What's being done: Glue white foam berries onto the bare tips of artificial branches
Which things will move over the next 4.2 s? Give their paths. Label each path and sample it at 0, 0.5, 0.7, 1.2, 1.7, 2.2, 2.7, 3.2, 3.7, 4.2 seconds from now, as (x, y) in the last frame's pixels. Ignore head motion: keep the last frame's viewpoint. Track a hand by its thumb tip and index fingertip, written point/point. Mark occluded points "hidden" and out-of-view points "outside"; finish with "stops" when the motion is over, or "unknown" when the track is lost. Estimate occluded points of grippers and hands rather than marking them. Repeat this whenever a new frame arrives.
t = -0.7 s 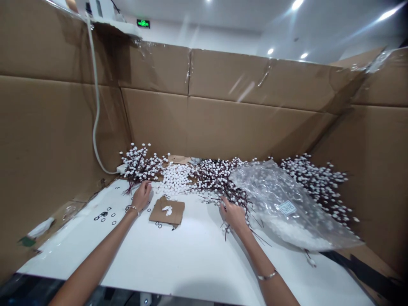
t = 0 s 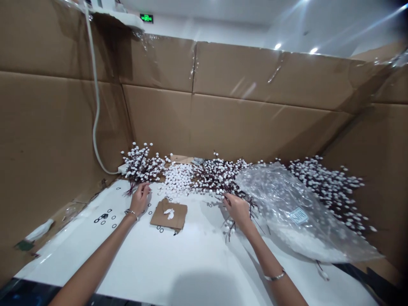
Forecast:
clear plastic bag of foam berries: (298, 214) (298, 214) (298, 214) (298, 214) (298, 214) (298, 214) (302, 209) (300, 202) (301, 205) (300, 208)
left hand: (147, 186)/(149, 184) (189, 189)/(190, 188) (208, 215)/(211, 205) (210, 203)/(212, 196) (197, 203)/(196, 195) (193, 207)/(192, 199) (174, 212)/(175, 203) unknown
right hand: (225, 199)/(223, 197) (236, 194)/(232, 192) (249, 186)/(245, 184) (270, 193)/(271, 182) (350, 170)/(314, 168) (364, 188)/(332, 175) (360, 226)/(354, 229) (313, 233)/(313, 215) (283, 229)/(276, 215) (278, 231)/(273, 217)

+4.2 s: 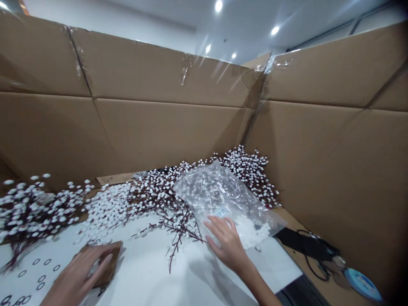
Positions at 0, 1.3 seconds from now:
clear plastic bag of foam berries: (224, 204) (216, 211)
cardboard square with glue blob: (102, 264) (89, 276)
right hand: (211, 233)/(206, 220) (127, 254)/(119, 256)

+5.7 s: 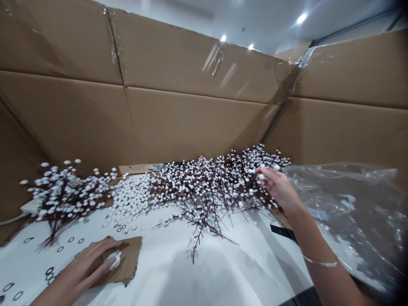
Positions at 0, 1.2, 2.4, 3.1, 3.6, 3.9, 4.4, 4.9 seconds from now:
bunch of white berry branches: (67, 194) (67, 194) (62, 189) (62, 182) (55, 179) (57, 181) (60, 184) (38, 187)
single white berry branch: (260, 176) (118, 178) hidden hidden hidden hidden hidden hidden
left hand: (111, 258)/(122, 246) (96, 222)/(105, 223) (55, 236)/(58, 235) (53, 231)/(54, 231) (41, 232)/(43, 230) unknown
right hand: (261, 170)/(258, 170) (91, 208)/(98, 206) (53, 206)/(58, 207) (42, 204)/(45, 205) (46, 201)/(64, 184) unknown

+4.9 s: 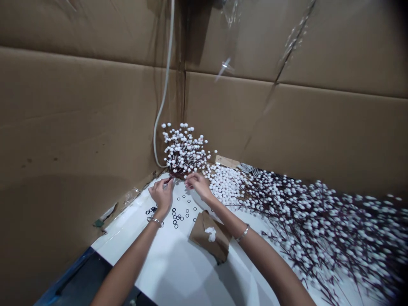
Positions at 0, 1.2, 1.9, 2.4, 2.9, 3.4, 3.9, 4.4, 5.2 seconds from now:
small glue-tipped cardboard strip: (208, 224) (208, 224) (208, 224) (208, 224) (208, 224) (208, 224) (208, 224) (209, 223) (236, 184)
berry branch with bare tips: hidden hidden hidden (338, 199) (374, 181) (292, 171) (246, 110) (237, 104) (228, 117)
left hand: (171, 179)/(170, 180) (175, 181)/(172, 182) (184, 184)/(178, 177) unknown
right hand: (189, 179)/(187, 176) (226, 181)/(220, 179) (392, 238)/(373, 231) (335, 204)/(333, 206) (365, 188)/(353, 190) (291, 187)/(280, 183) (220, 214)/(214, 211) (205, 215)/(208, 215) (246, 184)/(246, 183)

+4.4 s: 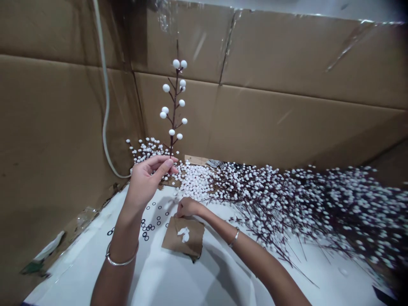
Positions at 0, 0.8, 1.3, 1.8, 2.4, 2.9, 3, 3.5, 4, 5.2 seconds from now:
small glue-tipped cardboard strip: (180, 225) (198, 180) (222, 159) (218, 157) (216, 157) (216, 157) (215, 158) (219, 155) (242, 149) (241, 150)
berry branch with bare tips: (175, 104) (174, 117) (191, 121) (204, 124) (204, 125) (204, 124) (204, 124) (204, 125) (219, 139) (220, 140)
left hand: (173, 161)/(176, 161) (177, 158)/(178, 158) (191, 161)/(191, 161) (198, 166)/(200, 167) (198, 166)/(200, 167) (198, 166)/(199, 167) (198, 166)/(199, 166) (198, 167)/(197, 167) (205, 173)/(204, 175) (204, 173)/(203, 176)
right hand: (176, 218)/(179, 217) (206, 179)/(207, 178) (229, 170)/(233, 165) (223, 171)/(223, 161) (223, 171)/(222, 161) (223, 171)/(222, 161) (223, 172)/(221, 162) (225, 171)/(225, 161) (242, 165)/(245, 158) (239, 166)/(244, 158)

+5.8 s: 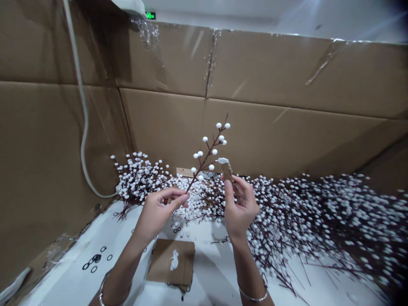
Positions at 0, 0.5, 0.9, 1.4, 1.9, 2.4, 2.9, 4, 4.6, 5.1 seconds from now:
small glue-tipped cardboard strip: (226, 168) (231, 167) (252, 170) (247, 166) (246, 167) (246, 167) (275, 165) (264, 165) (249, 165) (188, 227)
berry branch with bare tips: (206, 158) (206, 158) (209, 163) (216, 170) (216, 170) (216, 170) (216, 175) (217, 175) (206, 169) (190, 159)
left hand: (188, 196)/(187, 197) (187, 195)/(187, 196) (186, 196)/(185, 197) (190, 200)/(190, 201) (189, 200)/(189, 201) (189, 200)/(189, 201) (185, 200)/(185, 202) (186, 202)/(184, 204) (177, 196)/(177, 197) (164, 191)/(163, 189)
right hand: (227, 186)/(231, 177) (231, 183)/(236, 176) (247, 185)/(256, 180) (246, 182)/(252, 175) (246, 181)/(251, 174) (246, 182)/(251, 175) (272, 177)/(278, 175) (263, 177)/(268, 174) (252, 177)/(254, 174) (197, 228)/(196, 228)

